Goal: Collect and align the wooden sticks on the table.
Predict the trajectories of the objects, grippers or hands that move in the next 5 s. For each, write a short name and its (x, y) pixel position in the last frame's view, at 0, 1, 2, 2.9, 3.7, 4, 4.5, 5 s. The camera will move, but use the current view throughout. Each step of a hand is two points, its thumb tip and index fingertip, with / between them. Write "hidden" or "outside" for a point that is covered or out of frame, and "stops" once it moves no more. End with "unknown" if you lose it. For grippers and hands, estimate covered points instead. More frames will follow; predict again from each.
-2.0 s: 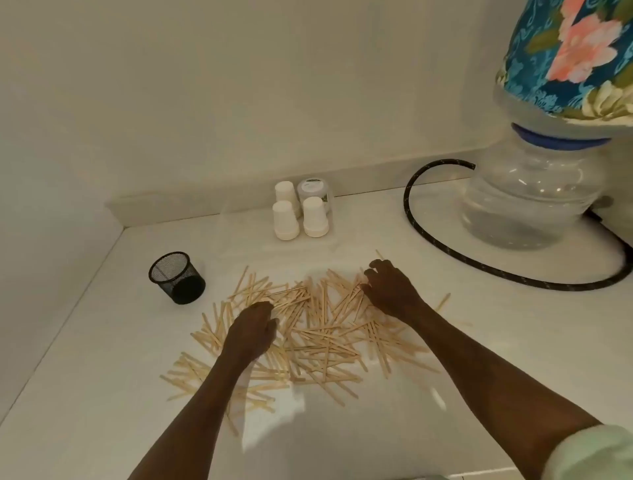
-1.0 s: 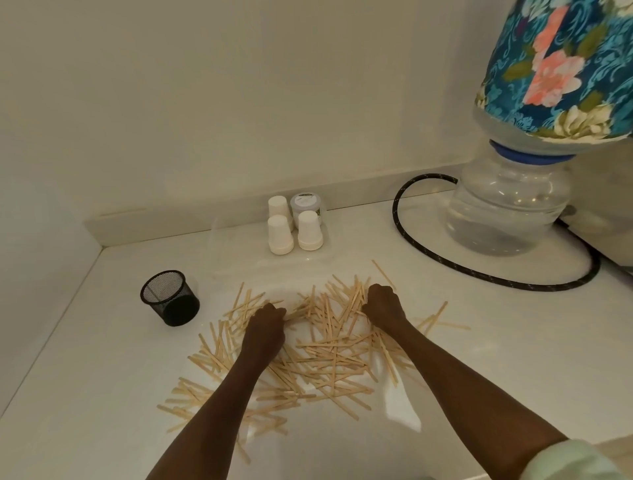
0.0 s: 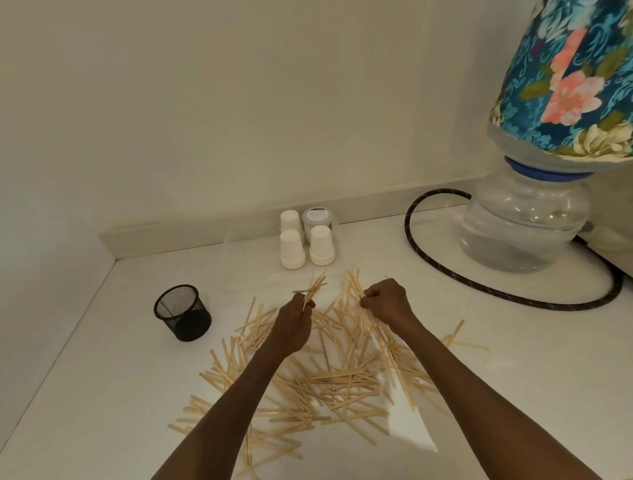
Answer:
bundle of wooden sticks: (311, 294) (325, 287) (311, 266) (306, 264) (292, 261) (280, 274) (262, 282) (251, 290)
left hand: (305, 305)/(310, 308) (329, 269)/(339, 291) (316, 256)/(324, 263) (320, 242)/(322, 260) (312, 261)/(312, 276) (290, 266)/(293, 257) (275, 283)/(278, 295) (262, 291)/(254, 312)
right hand: (365, 306)/(372, 311) (335, 291)/(327, 303) (335, 277)/(311, 277) (323, 262)/(298, 261) (324, 246)/(304, 252) (271, 266)/(266, 250) (260, 276)/(256, 276) (254, 277)/(250, 270)

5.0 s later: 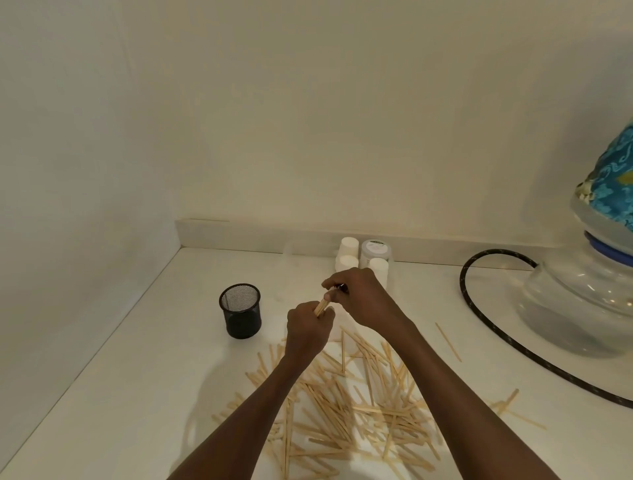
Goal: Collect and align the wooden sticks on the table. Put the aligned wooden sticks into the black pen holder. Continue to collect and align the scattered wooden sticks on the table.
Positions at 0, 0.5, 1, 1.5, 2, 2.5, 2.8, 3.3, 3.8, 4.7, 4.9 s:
bundle of wooden sticks: (323, 305) (286, 295) (244, 297) (238, 311) hidden hidden hidden hidden hidden hidden hidden
bundle of wooden sticks: hidden hidden hidden hidden hidden hidden hidden (301, 355) (301, 349) (311, 347) (312, 343)
left hand: (328, 308)/(318, 326) (300, 330)/(286, 319) (285, 344)/(281, 340) (277, 345)/(276, 341) (288, 359)/(262, 355) (301, 367)/(282, 361) (289, 370)/(281, 362) (296, 364)/(278, 367) (291, 366)/(282, 361) (291, 359)/(292, 358) (293, 365)/(298, 366)
right hand: (330, 293)/(326, 285) (302, 282)/(299, 276) (253, 284)/(247, 282) (262, 282)/(260, 287) (341, 340)/(358, 330) (363, 367)/(388, 357) (371, 368)/(380, 361) (377, 368)/(384, 362) (384, 364)/(386, 362) (380, 361)/(388, 358) (378, 360)/(388, 356)

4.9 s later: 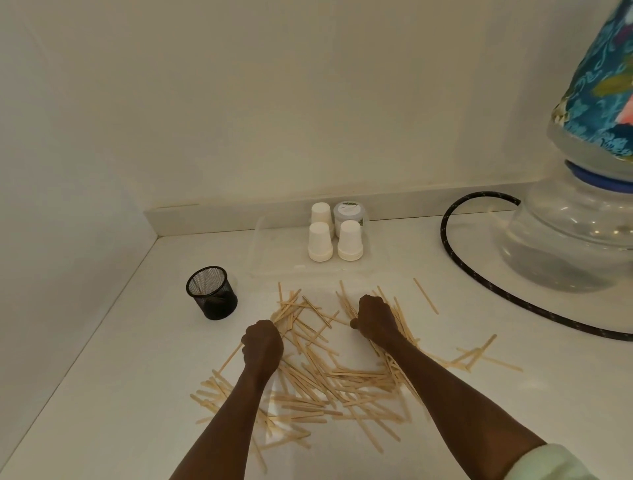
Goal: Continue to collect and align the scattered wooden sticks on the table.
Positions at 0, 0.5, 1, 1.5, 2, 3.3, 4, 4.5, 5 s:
bundle of wooden sticks: (282, 316) (294, 306) (320, 296) (313, 299) (301, 284) (318, 259) (318, 256) (299, 261) (288, 267)
left hand: (264, 339)/(269, 339) (292, 318)/(296, 318) (304, 273)/(333, 287) (309, 282)/(324, 281) (281, 256)/(296, 269) (336, 240)/(333, 269) (339, 244)/(334, 271) (312, 262)/(311, 279) (294, 272)/(297, 283)
right hand: (351, 323)/(360, 318) (349, 308)/(358, 312) (318, 290)/(328, 297) (321, 288)/(307, 287) (334, 284)/(322, 305) (331, 260)/(303, 259) (338, 254)/(303, 256) (306, 231)/(295, 222) (288, 260)/(280, 265)

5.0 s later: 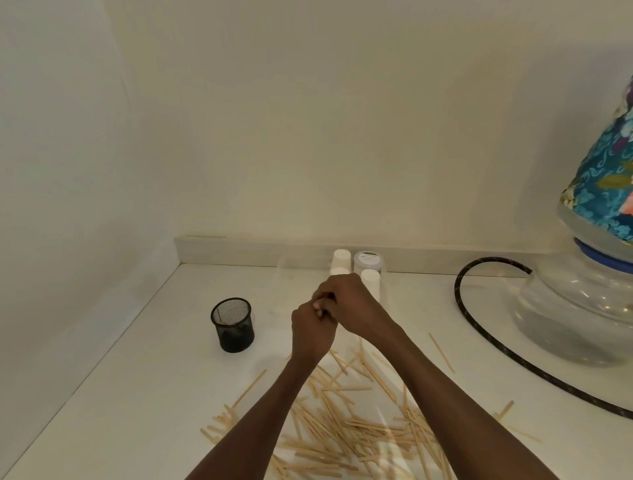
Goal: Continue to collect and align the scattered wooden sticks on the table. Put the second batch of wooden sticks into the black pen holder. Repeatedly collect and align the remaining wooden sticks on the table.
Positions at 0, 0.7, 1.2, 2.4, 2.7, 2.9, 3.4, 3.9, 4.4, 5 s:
bundle of wooden sticks: (318, 307) (299, 313) (263, 314) (232, 324) hidden hidden hidden hidden hidden hidden
left hand: (323, 312)/(327, 323) (304, 311)/(299, 322) (278, 338)/(263, 331) (303, 350)/(289, 339) (323, 354)/(300, 348) (314, 352)/(303, 351) (308, 351)/(299, 352) (309, 355)/(302, 351) (311, 356)/(309, 355) (308, 351)/(308, 349)
right hand: (323, 300)/(314, 303) (305, 299)/(299, 300) (271, 295)/(266, 294) (349, 323)/(357, 330) (384, 359)/(413, 363) (382, 379)/(413, 373) (382, 372)/(395, 371) (398, 372)/(396, 372) (387, 371)/(394, 374) (387, 374)/(391, 367)

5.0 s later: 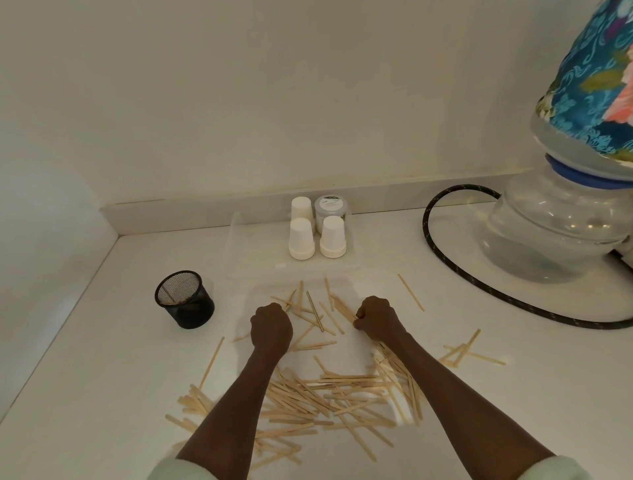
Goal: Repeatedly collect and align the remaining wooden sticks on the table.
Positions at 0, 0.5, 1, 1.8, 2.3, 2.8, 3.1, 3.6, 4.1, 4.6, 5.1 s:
bundle of wooden sticks: (350, 315) (355, 315) (363, 307) (317, 293) (308, 294) (289, 291) (282, 288) (297, 286) (296, 292) (294, 286) (300, 282)
left hand: (272, 316)/(273, 312) (277, 316)/(278, 316) (281, 311)/(289, 307) (304, 274)/(323, 290) (300, 268)/(315, 278) (277, 263)/(290, 271) (270, 261)/(285, 268) (297, 266)/(305, 277) (281, 253)/(302, 279) (279, 258)/(295, 274) (293, 243)/(294, 271)
right hand: (357, 324)/(361, 316) (360, 321)/(363, 323) (358, 306)/(361, 310) (315, 289)/(318, 293) (313, 280)/(306, 288) (324, 316)/(324, 323) (341, 343)/(338, 340) (327, 285)/(322, 283) (325, 277)/(320, 274) (323, 271)/(318, 277) (332, 276)/(304, 289)

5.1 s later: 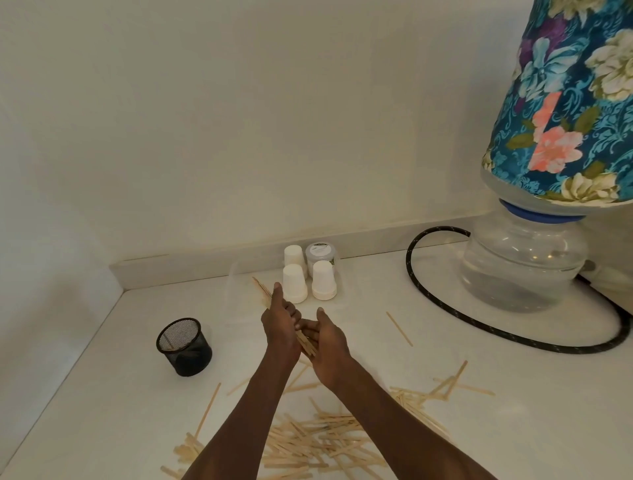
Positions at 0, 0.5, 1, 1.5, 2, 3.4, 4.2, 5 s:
bundle of wooden sticks: (291, 321) (294, 314) (296, 306) (292, 302) (278, 303) (237, 328) (182, 334) (186, 342)
left hand: (283, 284)/(285, 310) (292, 283)/(295, 307) (304, 281)/(307, 309) (301, 281)/(308, 309) (289, 303)/(299, 314) (245, 328)/(245, 334) (234, 377)/(226, 368) (247, 389)/(244, 383)
right hand: (319, 313)/(295, 327) (326, 295)/(303, 301) (325, 293)/(293, 301) (322, 287)/(289, 297) (271, 294)/(266, 273) (242, 315)/(236, 314) (191, 325)/(187, 323) (299, 324)/(301, 330)

